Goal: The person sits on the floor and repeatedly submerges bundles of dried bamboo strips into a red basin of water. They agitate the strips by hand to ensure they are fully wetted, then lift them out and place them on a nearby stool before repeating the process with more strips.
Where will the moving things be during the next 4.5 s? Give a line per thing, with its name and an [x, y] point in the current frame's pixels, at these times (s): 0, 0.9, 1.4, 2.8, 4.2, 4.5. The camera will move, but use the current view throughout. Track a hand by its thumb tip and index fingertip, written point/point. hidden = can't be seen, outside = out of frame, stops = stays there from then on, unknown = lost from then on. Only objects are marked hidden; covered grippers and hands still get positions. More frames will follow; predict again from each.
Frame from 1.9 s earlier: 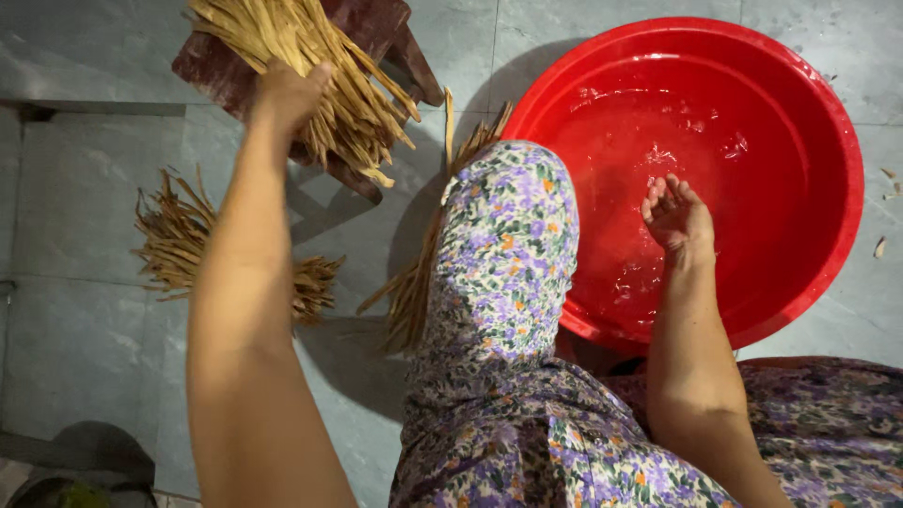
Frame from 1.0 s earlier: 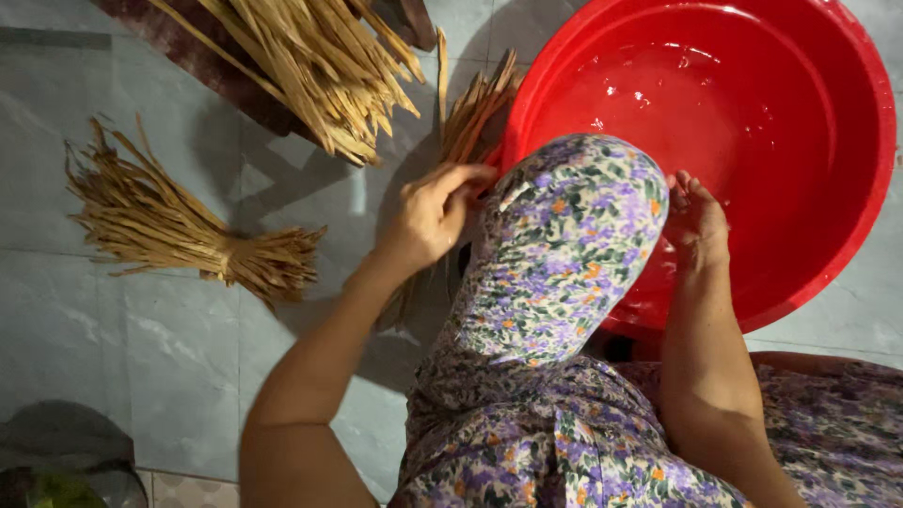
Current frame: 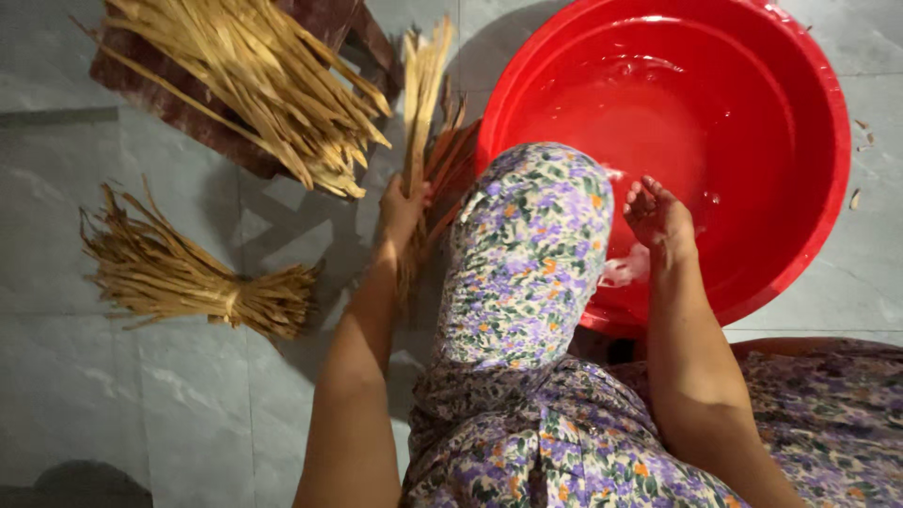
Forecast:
small bunch of dried bamboo strips: [415, 155] [632, 100] [575, 129] [634, 134] [615, 154] [622, 149]
left hand: [428, 175]/[416, 169] [642, 71]/[654, 63] [575, 200]/[544, 176] [608, 207]/[601, 194] [612, 166]/[605, 184] [621, 161]/[598, 194]
right hand: [655, 176]/[643, 172] [733, 181]/[754, 170] [588, 184]/[648, 137] [605, 156]/[601, 161] [580, 172]/[568, 176] [583, 158]/[575, 163]

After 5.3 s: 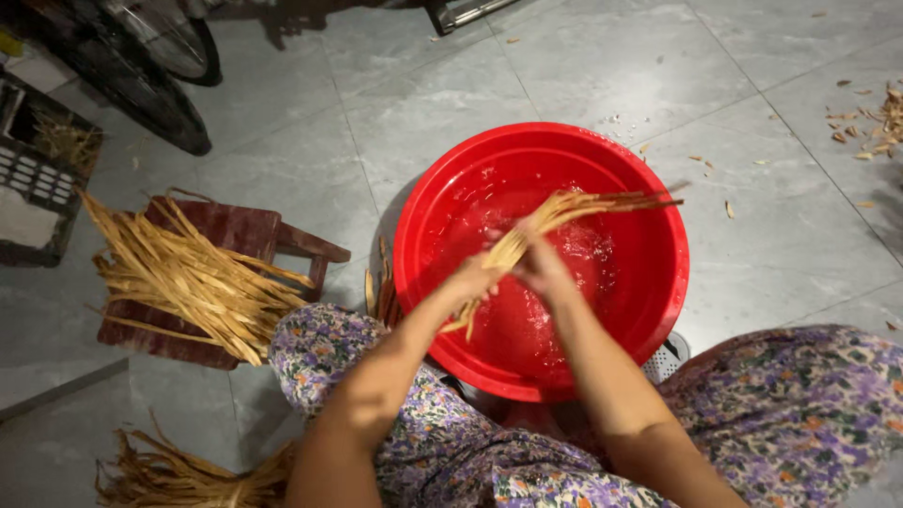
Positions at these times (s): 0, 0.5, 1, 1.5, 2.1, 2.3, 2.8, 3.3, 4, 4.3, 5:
small bunch of dried bamboo strips: [525, 237] [528, 281] [501, 246] [539, 298] [547, 277] [550, 305] [523, 249] [507, 233] [526, 302] [502, 256] [493, 232]
left hand: [505, 267]/[505, 263] [512, 285]/[503, 297] [500, 260]/[499, 268] [521, 308]/[518, 310] [545, 310]/[538, 317] [535, 320]/[536, 323] [526, 288]/[522, 296] [487, 262]/[498, 258] [499, 314]/[509, 319] [498, 289]/[500, 294] [491, 269]/[492, 266]
right hand: [525, 225]/[512, 228] [611, 252]/[599, 252] [524, 230]/[503, 245] [606, 249]/[587, 252] [535, 244]/[533, 250] [604, 255]/[598, 250] [516, 239]/[507, 243] [625, 240]/[590, 240] [621, 257]/[603, 258] [502, 254]/[484, 262] [597, 254]/[590, 254]

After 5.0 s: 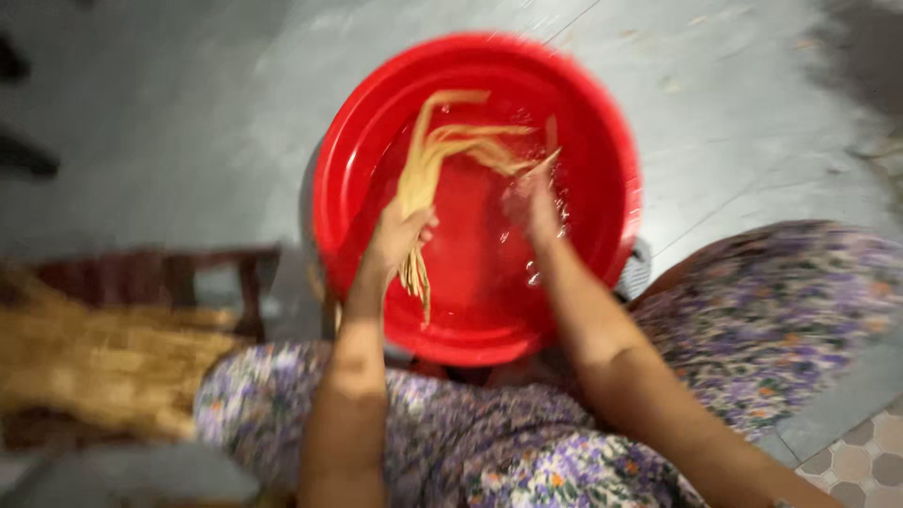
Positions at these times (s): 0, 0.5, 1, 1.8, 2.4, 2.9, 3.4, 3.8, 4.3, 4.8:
small bunch of dried bamboo strips: [420, 169] [422, 201] [449, 179] [462, 171] [462, 173] [444, 162] [478, 202] [447, 161] [464, 186] [495, 201]
left hand: [429, 210]/[430, 206] [444, 261]/[444, 267] [491, 223]/[496, 224] [463, 202]/[465, 212] [465, 213]/[466, 229] [438, 199]/[444, 216] [450, 229]/[455, 234] [444, 209]/[450, 229] [430, 225]/[440, 237] [484, 248]/[484, 259]
right hand: [534, 161]/[528, 161] [472, 232]/[476, 226] [475, 207]/[481, 210] [468, 150]/[459, 151] [469, 153]/[454, 156] [426, 163]/[414, 163] [553, 140]/[548, 132] [426, 163]/[418, 164] [566, 136]/[532, 129] [491, 153]/[488, 142]

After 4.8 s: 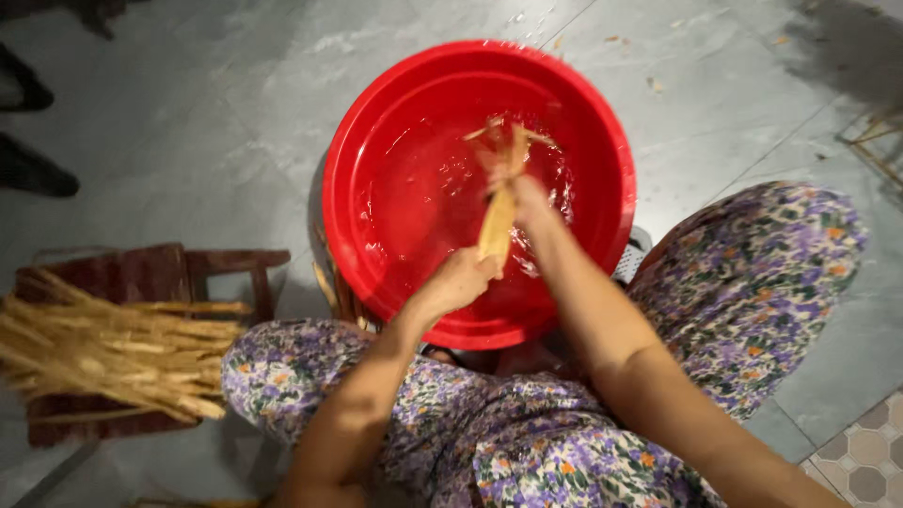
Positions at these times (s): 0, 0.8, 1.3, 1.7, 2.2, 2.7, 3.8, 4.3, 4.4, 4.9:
small bunch of dried bamboo strips: [499, 214] [482, 213] [442, 214] [445, 197] [420, 179] [495, 232] [448, 182] [455, 182] [440, 173] [455, 194]
left hand: [491, 262]/[491, 273] [479, 265]/[477, 283] [376, 251]/[390, 260] [459, 254]/[463, 264] [393, 237]/[402, 251] [473, 273]/[476, 285] [432, 240]/[441, 238] [464, 228]/[473, 224] [453, 215]/[457, 208] [478, 269]/[472, 270]
right hand: [494, 168]/[489, 158] [469, 180]/[460, 172] [561, 162]/[546, 164] [431, 196]/[417, 194] [533, 154]/[504, 165] [524, 167]/[517, 166] [531, 150]/[500, 170] [511, 161]/[490, 176] [521, 171]/[503, 184] [494, 211]/[489, 221]

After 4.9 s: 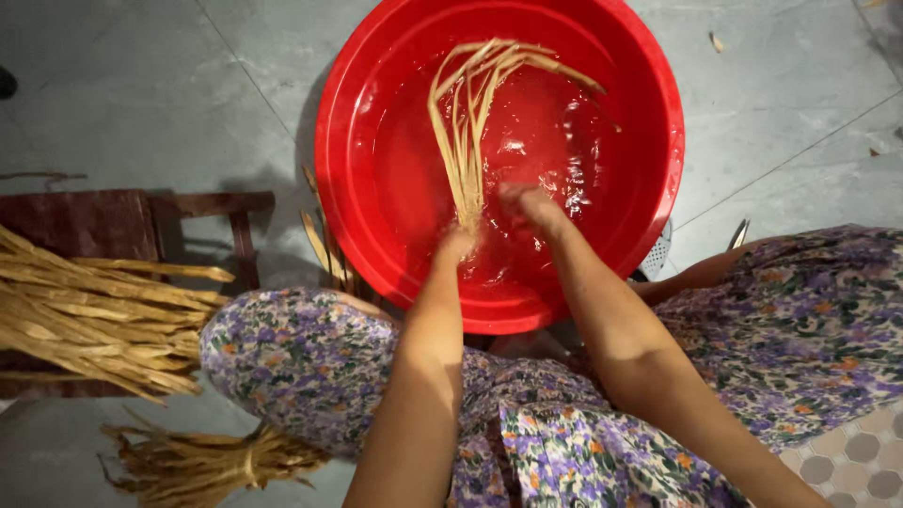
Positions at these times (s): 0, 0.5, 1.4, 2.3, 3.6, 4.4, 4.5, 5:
small bunch of dried bamboo strips: [463, 141] [475, 140] [481, 160] [503, 196] [452, 146] [433, 115] [441, 117] [455, 122]
left hand: [480, 228]/[473, 228] [519, 213]/[516, 230] [504, 205]/[501, 215] [482, 263]/[489, 260] [525, 197]/[528, 199] [454, 109]/[460, 86] [456, 110]/[465, 85] [459, 112]/[481, 91]
right hand: [507, 169]/[499, 178] [477, 187]/[478, 190] [471, 151]/[462, 156] [572, 114]/[556, 118] [478, 192]/[478, 193] [486, 154]/[484, 151] [495, 143]/[494, 148] [496, 148]/[502, 155]

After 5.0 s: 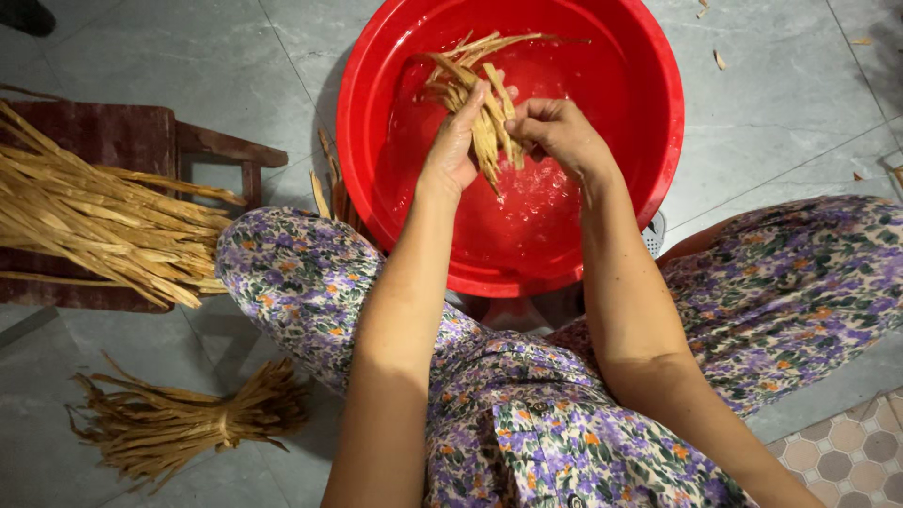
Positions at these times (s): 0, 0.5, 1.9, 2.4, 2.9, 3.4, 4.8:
small bunch of dried bamboo strips: [473, 96] [447, 94] [529, 176] [489, 128] [439, 116] [457, 139] [495, 168]
left hand: [477, 85]/[499, 74] [473, 106]/[477, 106] [507, 211]/[508, 227] [503, 205]/[496, 217] [454, 148]/[450, 143] [462, 201]/[463, 206] [447, 195]/[440, 223]
right hand: [507, 124]/[512, 132] [531, 96]/[525, 122] [560, 108]/[563, 90] [468, 128]/[465, 123] [554, 137]/[541, 143] [540, 155]/[551, 151] [590, 103]/[568, 96]

